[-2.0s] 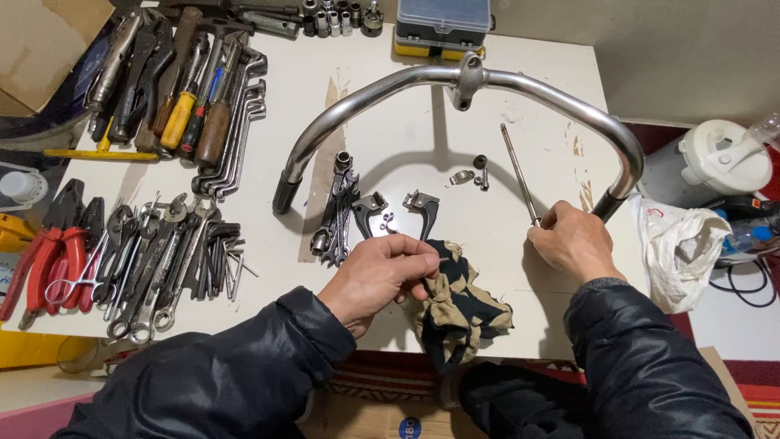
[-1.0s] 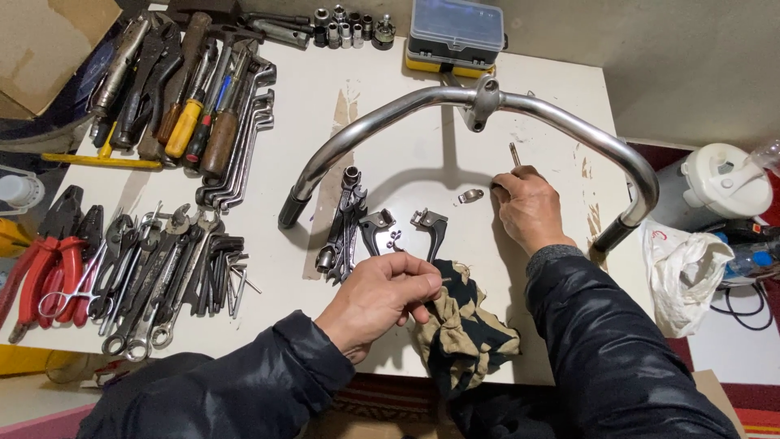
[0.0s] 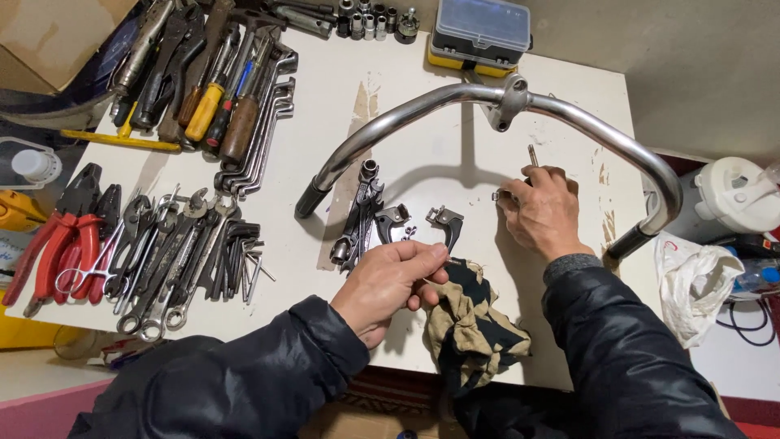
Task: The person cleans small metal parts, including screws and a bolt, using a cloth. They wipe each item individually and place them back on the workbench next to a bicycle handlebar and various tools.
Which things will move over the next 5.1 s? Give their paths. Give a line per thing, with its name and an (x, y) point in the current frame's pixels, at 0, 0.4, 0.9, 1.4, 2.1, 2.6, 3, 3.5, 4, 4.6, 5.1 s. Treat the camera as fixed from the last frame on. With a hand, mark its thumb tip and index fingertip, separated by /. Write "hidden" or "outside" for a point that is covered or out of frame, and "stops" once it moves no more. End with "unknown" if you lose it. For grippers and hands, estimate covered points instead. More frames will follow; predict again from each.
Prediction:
black and tan striped cloth: (473, 327) (464, 320) (479, 305) (486, 291) (480, 314) (468, 324) (482, 327) (483, 329) (466, 323) (458, 329) (476, 326)
small dark screw: (450, 259) (450, 249) (460, 255) (467, 262) hidden hidden hidden hidden hidden hidden hidden
left hand: (442, 247)/(447, 260) (442, 246)/(442, 241) (449, 249)/(451, 248) (455, 258)/(456, 256) (474, 270)/(479, 269) (478, 284)/(482, 289) (476, 287)/(468, 292) (471, 290)/(460, 293) (467, 263)/(444, 296) (464, 257)/(439, 289) (485, 279)/(482, 269)
right hand: (510, 205)/(506, 191) (449, 334)/(462, 291) (507, 293)/(498, 277) (534, 274)/(538, 233) (493, 273)/(485, 263) (493, 295)/(493, 287) (493, 287)/(502, 282) (492, 289)/(500, 284) (490, 285)/(489, 264) (483, 291)/(474, 281) (498, 276)/(492, 276)

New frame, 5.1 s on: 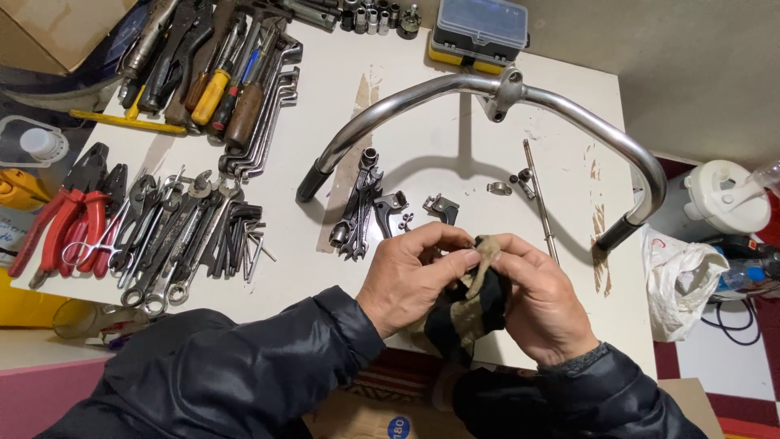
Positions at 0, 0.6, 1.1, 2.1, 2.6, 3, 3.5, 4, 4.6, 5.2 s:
black and tan striped cloth: (468, 302) (460, 304) (464, 291) (462, 304) (459, 304) (460, 309) (450, 311) (447, 308) (453, 309) (446, 303)
small dark screw: hidden (461, 236) (448, 225) hidden hidden hidden hidden hidden hidden hidden
left hand: (477, 255)/(475, 247) (462, 241)/(461, 239) (446, 231)/(447, 228) (470, 260)/(470, 260) (464, 259)/(462, 266) (466, 267)/(459, 281) (455, 264)/(446, 281) (460, 258)/(442, 276) (462, 260)/(453, 277) (457, 253)/(447, 270)
right hand: (490, 254)/(483, 254) (486, 257)/(478, 256) (503, 244)/(500, 239) (492, 269)/(481, 255) (490, 273)/(478, 260) (486, 280)/(484, 277) (481, 281)/(476, 271) (476, 266)/(466, 252) (489, 267)/(481, 263) (478, 260)/(467, 250)

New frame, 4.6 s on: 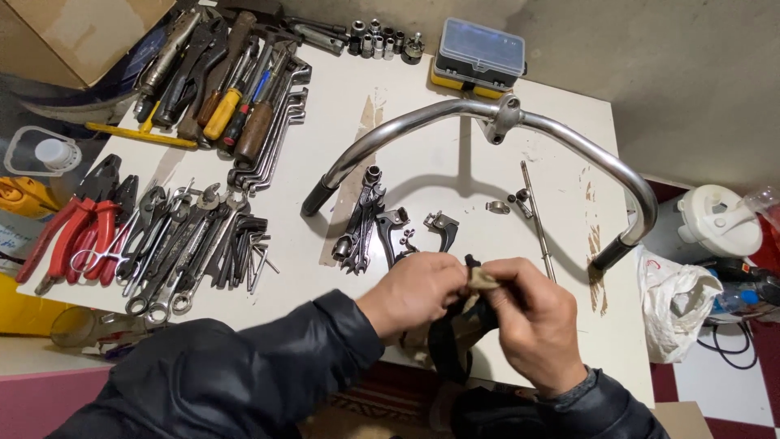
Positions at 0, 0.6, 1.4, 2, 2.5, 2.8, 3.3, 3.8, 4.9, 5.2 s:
black and tan striped cloth: (456, 324) (449, 317) (460, 318) (455, 309) (472, 312) (452, 318) (469, 324) (452, 318) (464, 319) (460, 326)
left hand: (464, 276)/(456, 292) (459, 269)/(451, 285) (461, 271)/(454, 289) (459, 258)/(456, 281) (465, 276)/(453, 287) (451, 263)/(446, 284) (461, 290)/(461, 298) (455, 270)/(452, 286) (465, 269)/(455, 271) (472, 282)/(457, 280)
right hand: (491, 284)/(483, 279) (481, 276)/(470, 266) (480, 279)/(474, 277) (495, 269)/(488, 255) (497, 268)/(497, 261) (481, 278)/(472, 268) (479, 288)/(486, 292) (486, 276)/(483, 273) (483, 274)/(481, 267) (483, 284)/(479, 278)

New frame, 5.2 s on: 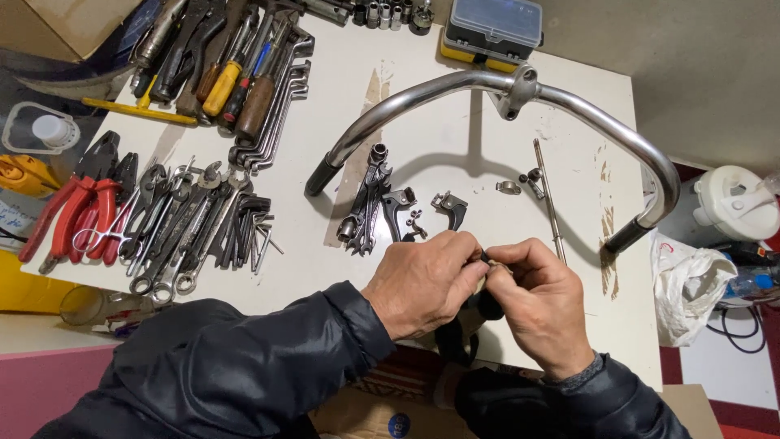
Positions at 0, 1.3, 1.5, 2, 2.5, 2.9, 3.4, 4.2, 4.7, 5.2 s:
black and tan striped cloth: (468, 310) (455, 309) (468, 305) (469, 296) (475, 300) (456, 306) (468, 309) (484, 316) (460, 314) (474, 306)
small dark screw: hidden hidden hidden hidden hidden hidden hidden hidden (477, 262) (510, 236)
left hand: (481, 265)/(466, 264) (459, 256)/(458, 265) (470, 248)/(457, 270) (461, 234)/(446, 267) (477, 251)/(459, 274) (466, 244)/(462, 270) (474, 261)/(464, 269) (481, 278)/(466, 282) (464, 247)/(450, 270) (462, 252)/(452, 269)
right hand: (492, 268)/(488, 261) (484, 271)/(477, 256) (487, 262)/(486, 253) (512, 249)/(515, 236) (493, 256)/(498, 255) (484, 266)/(478, 260) (496, 270)/(493, 269) (490, 277)/(495, 276) (480, 270)/(473, 265) (502, 244)/(498, 239)

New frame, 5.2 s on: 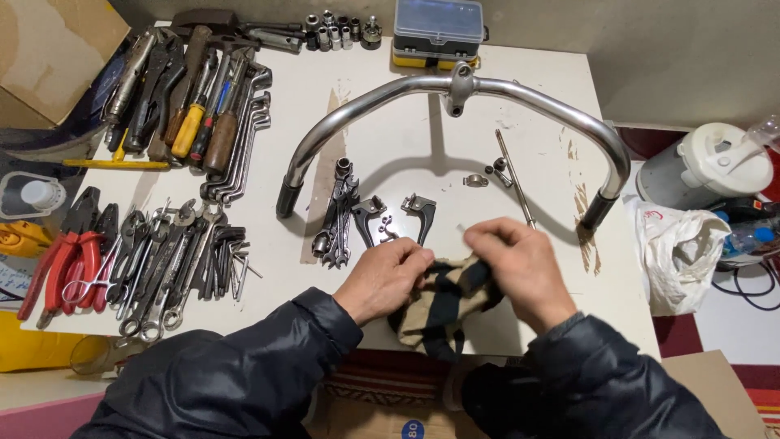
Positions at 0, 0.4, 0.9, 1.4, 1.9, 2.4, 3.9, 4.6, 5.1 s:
black and tan striped cloth: (446, 302) (458, 288) (452, 291) (461, 282) (461, 281) (460, 276) (440, 298) stops
small dark screw: (462, 229) (472, 206) (466, 213) (480, 198) (482, 192) (472, 194) stops
small metal screw: hidden hidden hidden hidden hidden (412, 214) (440, 232) stops
left hand: (428, 251)/(423, 269) (437, 313)/(436, 302) (374, 235)/(373, 229) (380, 233)/(376, 229) (379, 229)/(376, 231) (401, 215)/(409, 208) (430, 232)/(441, 235) (432, 234)/(441, 241) (433, 236)/(441, 242)
right hand: (462, 238)/(461, 234) (483, 217)/(487, 211) (480, 218)/(486, 213) (489, 207)/(493, 200) (486, 205)/(496, 198) (504, 217)/(509, 203) (447, 229)/(446, 222) (438, 237)/(437, 225) (438, 238)/(436, 230)

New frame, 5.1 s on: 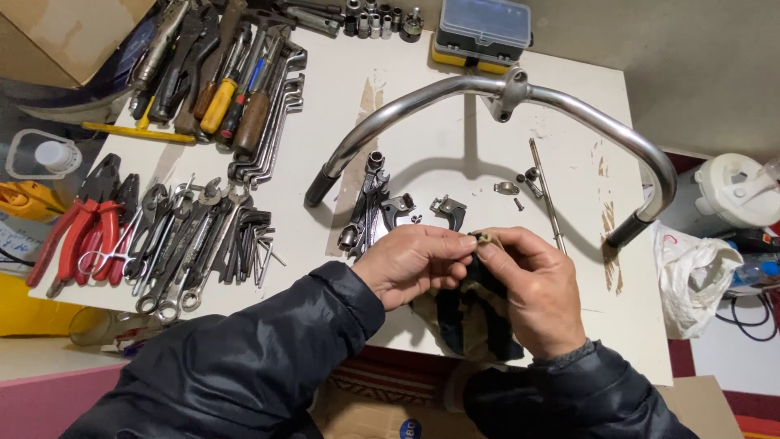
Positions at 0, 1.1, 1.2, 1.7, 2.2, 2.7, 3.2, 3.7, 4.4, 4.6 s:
small metal screw: (478, 239) (478, 236) (480, 235) (482, 236) (481, 238) (476, 246) (476, 259) (473, 264) (475, 247) (476, 252)
left hand: (470, 241)/(474, 247) (473, 237)/(474, 232) (470, 240)/(475, 231) (475, 243)/(478, 231) (473, 239)/(476, 234) (465, 241)/(471, 249) (470, 254)/(471, 267) (469, 256)/(465, 275) (468, 239)/(466, 257) (469, 250)/(467, 267)
right hand: (479, 244)/(477, 236) (482, 241)/(484, 231) (484, 241)/(486, 232) (487, 239)/(488, 233) (489, 240)/(487, 239) (482, 251)/(478, 246) (483, 265)/(479, 262) (481, 270)/(478, 267) (483, 253)/(479, 248) (481, 258)/(479, 258)

